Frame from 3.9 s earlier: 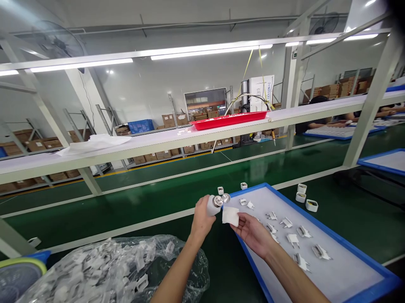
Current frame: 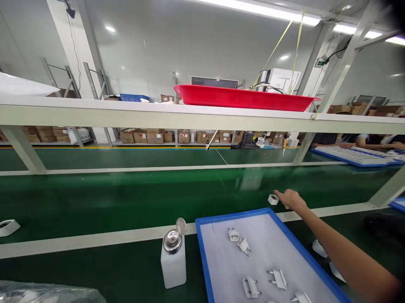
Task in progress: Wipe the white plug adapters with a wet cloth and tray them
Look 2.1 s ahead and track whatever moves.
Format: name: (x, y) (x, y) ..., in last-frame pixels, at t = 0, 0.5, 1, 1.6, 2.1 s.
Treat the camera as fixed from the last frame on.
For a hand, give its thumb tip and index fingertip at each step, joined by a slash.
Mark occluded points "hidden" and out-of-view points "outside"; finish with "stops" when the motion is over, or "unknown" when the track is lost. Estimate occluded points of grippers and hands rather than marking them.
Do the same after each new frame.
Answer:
hollow white adapter shell: (273, 199) (353, 225) outside hidden hidden
right hand: (277, 194)/(281, 195) (328, 215)/(336, 213) (369, 283)/(377, 275) unknown

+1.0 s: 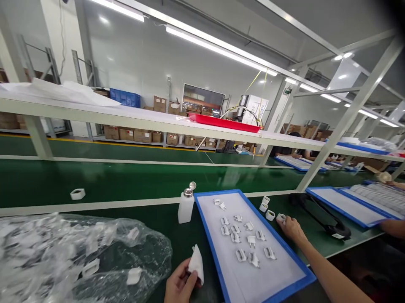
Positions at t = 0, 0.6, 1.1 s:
folded white cloth: hidden (191, 288) (204, 275)
right hand: (279, 217)/(283, 214) (200, 283)/(189, 288) (210, 265)/(208, 263)

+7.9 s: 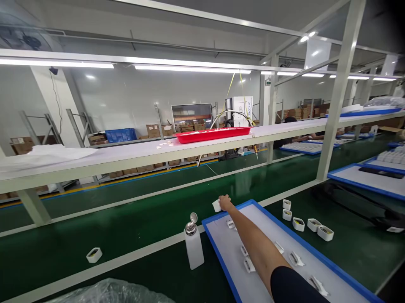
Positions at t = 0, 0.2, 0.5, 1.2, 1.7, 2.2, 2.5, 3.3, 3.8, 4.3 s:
folded white cloth: hidden hidden hidden (268, 274) outside outside outside outside outside outside
hollow white adapter shell: (217, 205) (222, 196) (267, 199) (278, 212) stops
right hand: (215, 204)/(217, 200) (224, 195)/(227, 192) (264, 195)/(267, 192) (266, 268)/(267, 265) outside outside outside outside outside outside

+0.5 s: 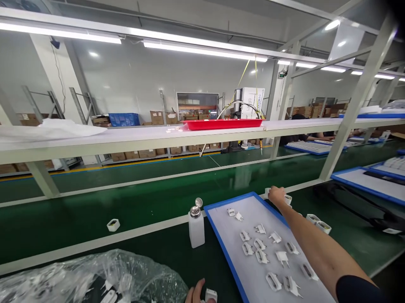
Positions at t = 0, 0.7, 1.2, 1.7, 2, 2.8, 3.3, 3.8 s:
folded white cloth: hidden (267, 257) outside outside outside outside outside outside
hollow white adapter shell: (268, 193) (278, 205) stops
right hand: (266, 188)/(269, 186) (265, 252)/(265, 250) outside outside outside outside outside outside

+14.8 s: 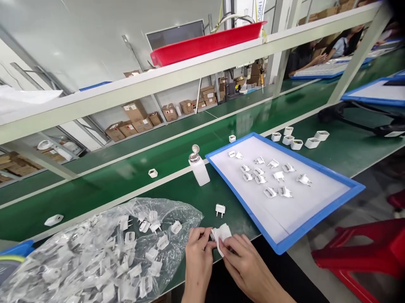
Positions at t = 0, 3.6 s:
folded white cloth: (223, 237) (262, 267)
right hand: (227, 252)/(213, 243) (302, 241)/(276, 214)

